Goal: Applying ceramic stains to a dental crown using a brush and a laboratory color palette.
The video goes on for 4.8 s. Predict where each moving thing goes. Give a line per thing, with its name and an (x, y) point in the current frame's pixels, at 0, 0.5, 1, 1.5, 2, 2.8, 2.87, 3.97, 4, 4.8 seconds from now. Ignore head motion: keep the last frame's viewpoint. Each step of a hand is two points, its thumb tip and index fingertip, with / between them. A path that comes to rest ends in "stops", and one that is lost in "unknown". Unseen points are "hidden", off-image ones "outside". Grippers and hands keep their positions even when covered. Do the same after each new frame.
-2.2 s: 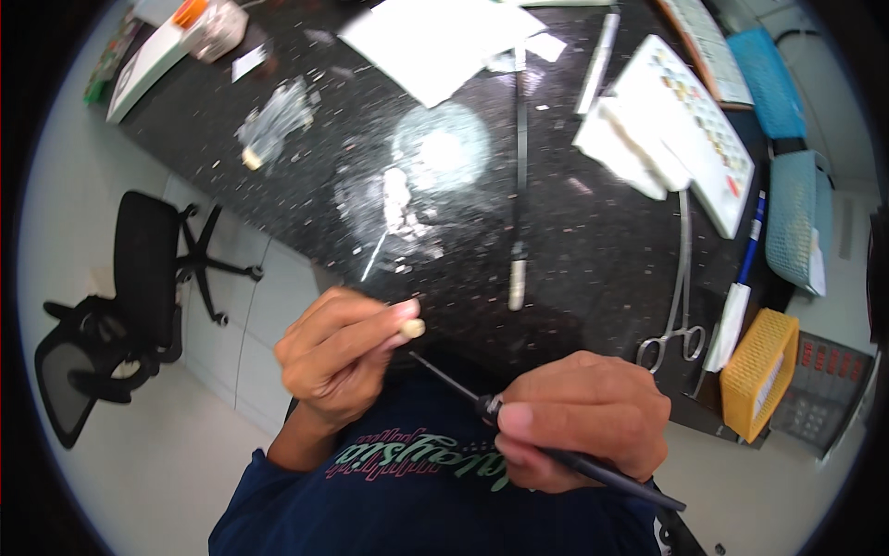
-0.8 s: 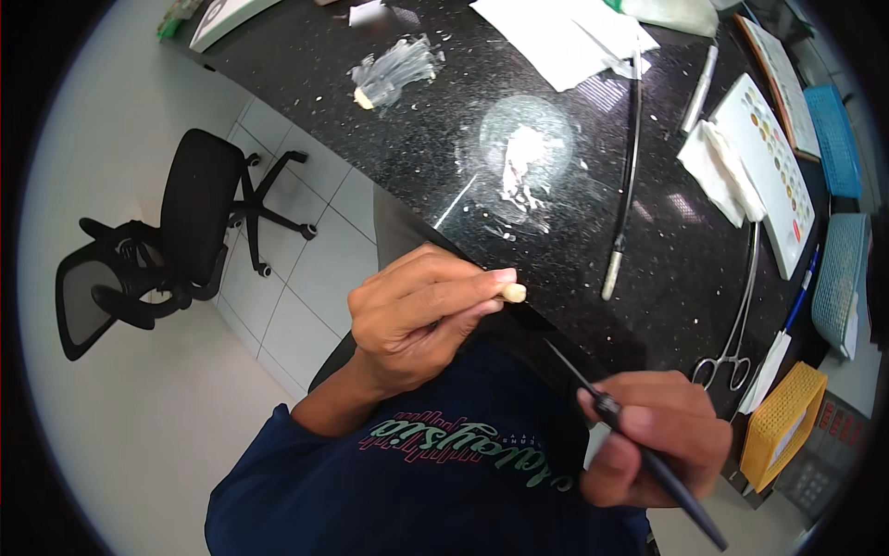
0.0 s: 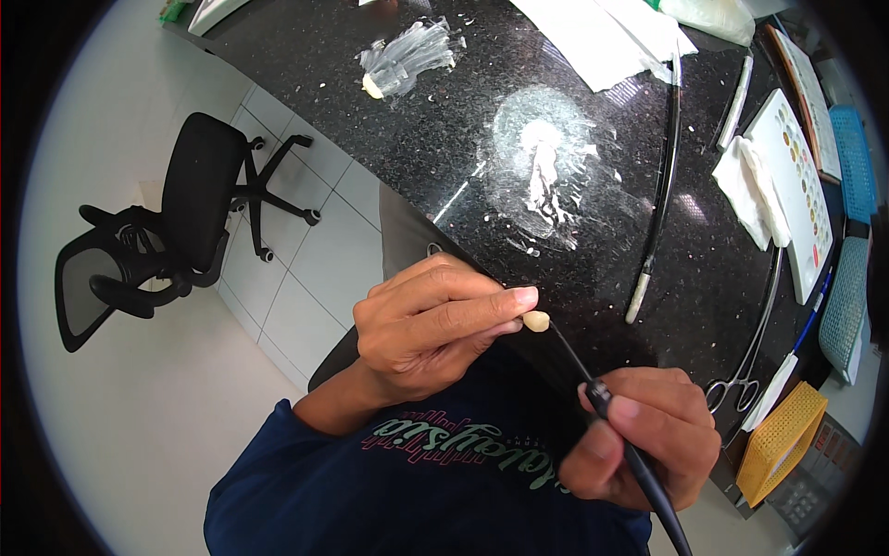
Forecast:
dark-handled fine stain brush: (628, 445) hidden hidden hidden (865, 199) (863, 193) (863, 192) hidden (812, 474) (624, 444)
ivory dental crown: (536, 321) (485, 330) (440, 365) (437, 383) (445, 390) hidden hidden (561, 326) (560, 322) (553, 319)
steel locking forceps: (479, 285) hidden hidden hidden hidden hidden hidden (507, 286) (506, 286) (491, 291)
left hand: (518, 316)/(526, 293) (494, 326)/(498, 306) (461, 333)/(460, 332) (449, 345)/(447, 340) (456, 367)/(449, 351) (463, 371)/(471, 346) (463, 371)/(470, 345) (530, 327)/(545, 297) (533, 325)/(544, 297) (522, 317)/(538, 297)

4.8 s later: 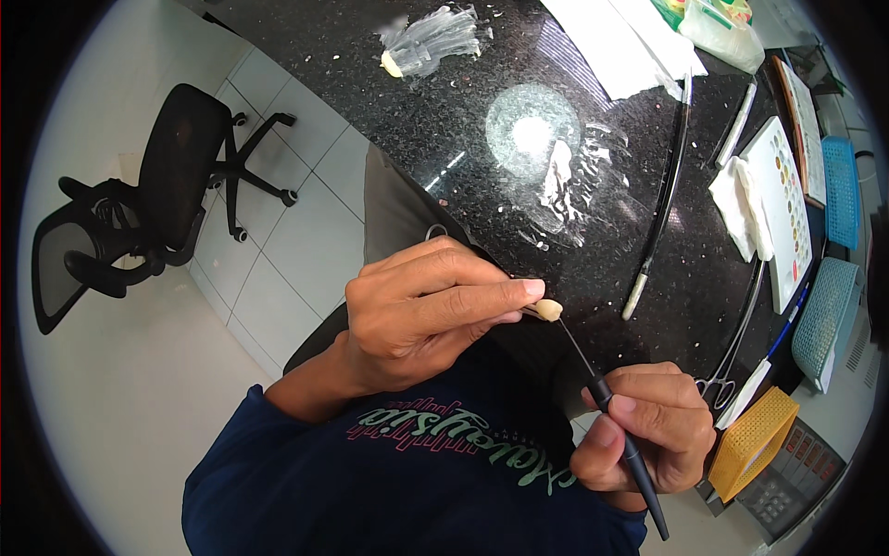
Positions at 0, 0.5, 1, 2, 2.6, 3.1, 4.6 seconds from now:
dark-handled fine stain brush: (620, 431) (619, 431) (615, 434) (843, 195) (842, 194) (842, 186) (845, 209)
ivory dental crown: (549, 309) (548, 312) (546, 314) (396, 346) (392, 352) (406, 351) (400, 351)
left hand: (517, 306)/(537, 286) (522, 311)/(536, 286) (518, 314)/(533, 288) (425, 325)/(420, 322) (430, 323)/(415, 328) (446, 327)/(416, 330) (448, 333)/(415, 332)
right hand: (574, 406)/(620, 402) (574, 407)/(617, 403) (568, 410)/(612, 406) (816, 183)/(810, 187) (815, 190)/(809, 197) (813, 172)/(808, 168) (812, 198)/(808, 192)

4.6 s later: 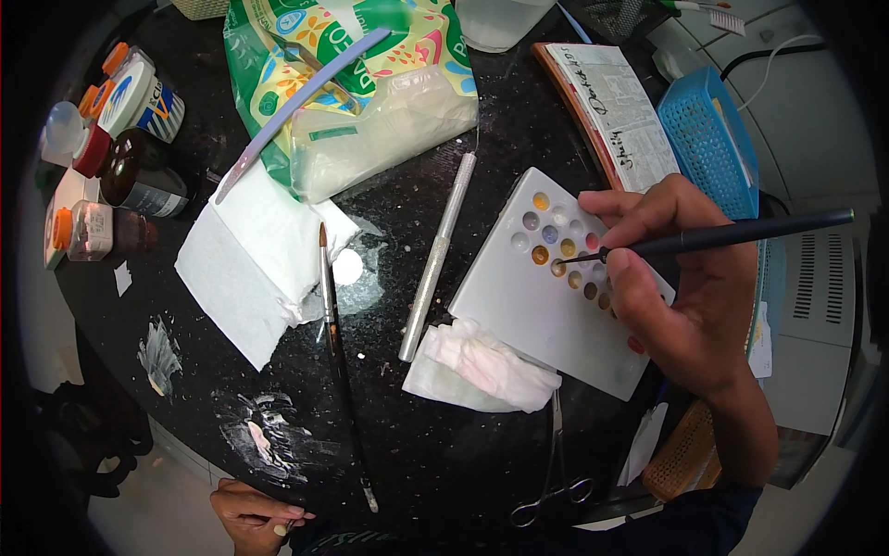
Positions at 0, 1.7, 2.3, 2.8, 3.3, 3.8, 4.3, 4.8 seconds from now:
dark-handled fine stain brush: (706, 238) outside outside stops
ivory dental crown: (279, 530) (320, 500) stops
left hand: (302, 511)/(287, 511) (324, 496)/(319, 487) stops
right hand: (628, 262)/(622, 251) outside outside outside stops

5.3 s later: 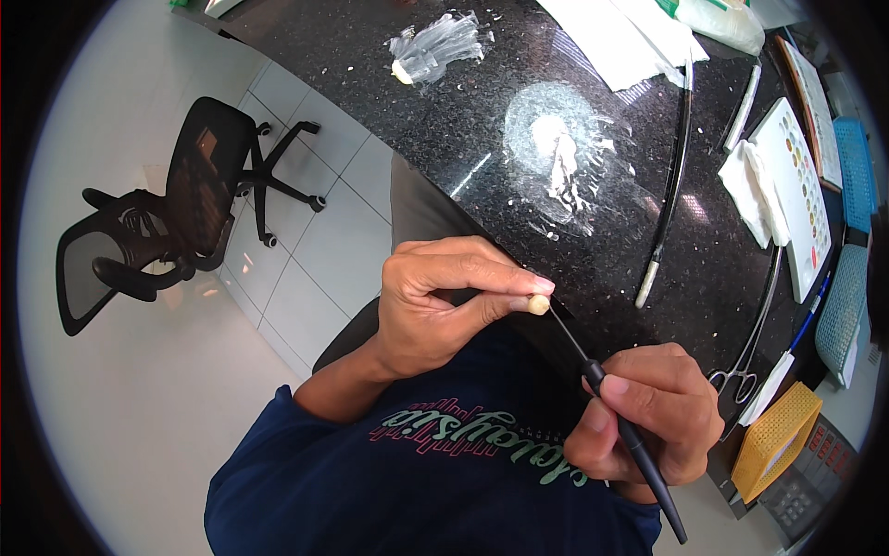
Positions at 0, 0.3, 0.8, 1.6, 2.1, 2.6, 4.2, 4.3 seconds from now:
dark-handled fine stain brush: (624, 423) (616, 423) (616, 423) (617, 423) (617, 425) (620, 423) (756, 503) (760, 503)
ivory dental crown: (538, 304) (537, 304) (536, 304) (530, 303) (529, 304) (529, 305) (500, 318) (513, 326)
left hand: (530, 295)/(537, 286) (530, 295)/(537, 287) (529, 292)/(538, 285) (526, 299)/(536, 282) (527, 300)/(534, 283) (526, 300)/(536, 284) (517, 332)/(528, 329) (528, 341)/(542, 335)
right hand: (568, 391)/(611, 382) (591, 398)/(610, 383) (564, 400)/(604, 382) (565, 400)/(605, 382) (555, 404)/(603, 381) (560, 399)/(606, 376) (766, 473)/(773, 458) (768, 467)/(776, 456)

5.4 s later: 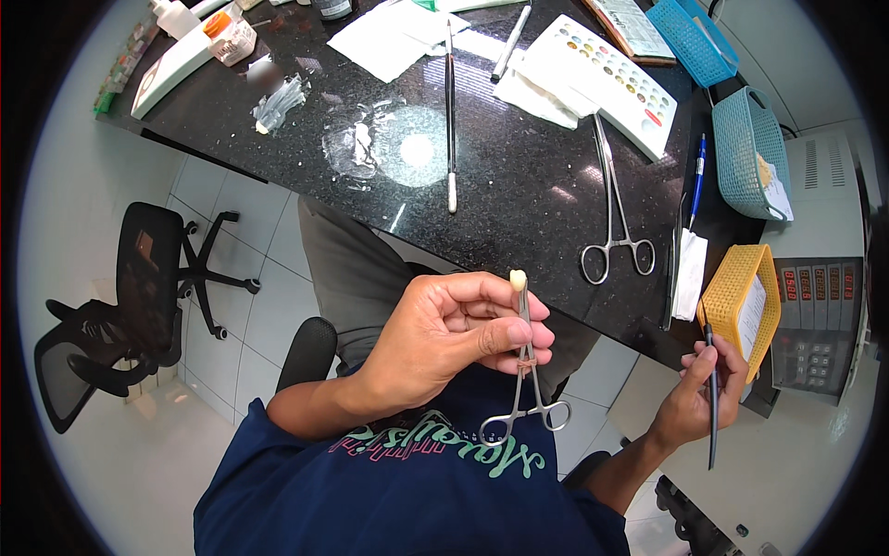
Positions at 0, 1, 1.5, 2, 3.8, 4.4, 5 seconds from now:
dark-handled fine stain brush: (713, 386) (677, 352) (819, 199) (673, 14) (797, 148) (501, 282) (493, 280)
ivory dental crown: (518, 279) (522, 268) (451, 312) (367, 277) (421, 240) (416, 234) (414, 233)
steel locking forceps: (526, 364) (521, 355) hidden hidden (349, 245) (353, 261) (357, 261)
left hand: (526, 321)/(535, 310) (519, 310)/(527, 301) (442, 323)/(456, 308) (372, 288)/(365, 261) (391, 261)/(387, 230) (386, 248)/(380, 226) (386, 256)/(384, 221)
right hand: (712, 348)/(715, 340) (651, 319)/(666, 293) (788, 186)/(781, 168) (632, 22)/(626, 22) (783, 126)/(764, 117) (478, 284)/(502, 250) (471, 288)/(485, 249)

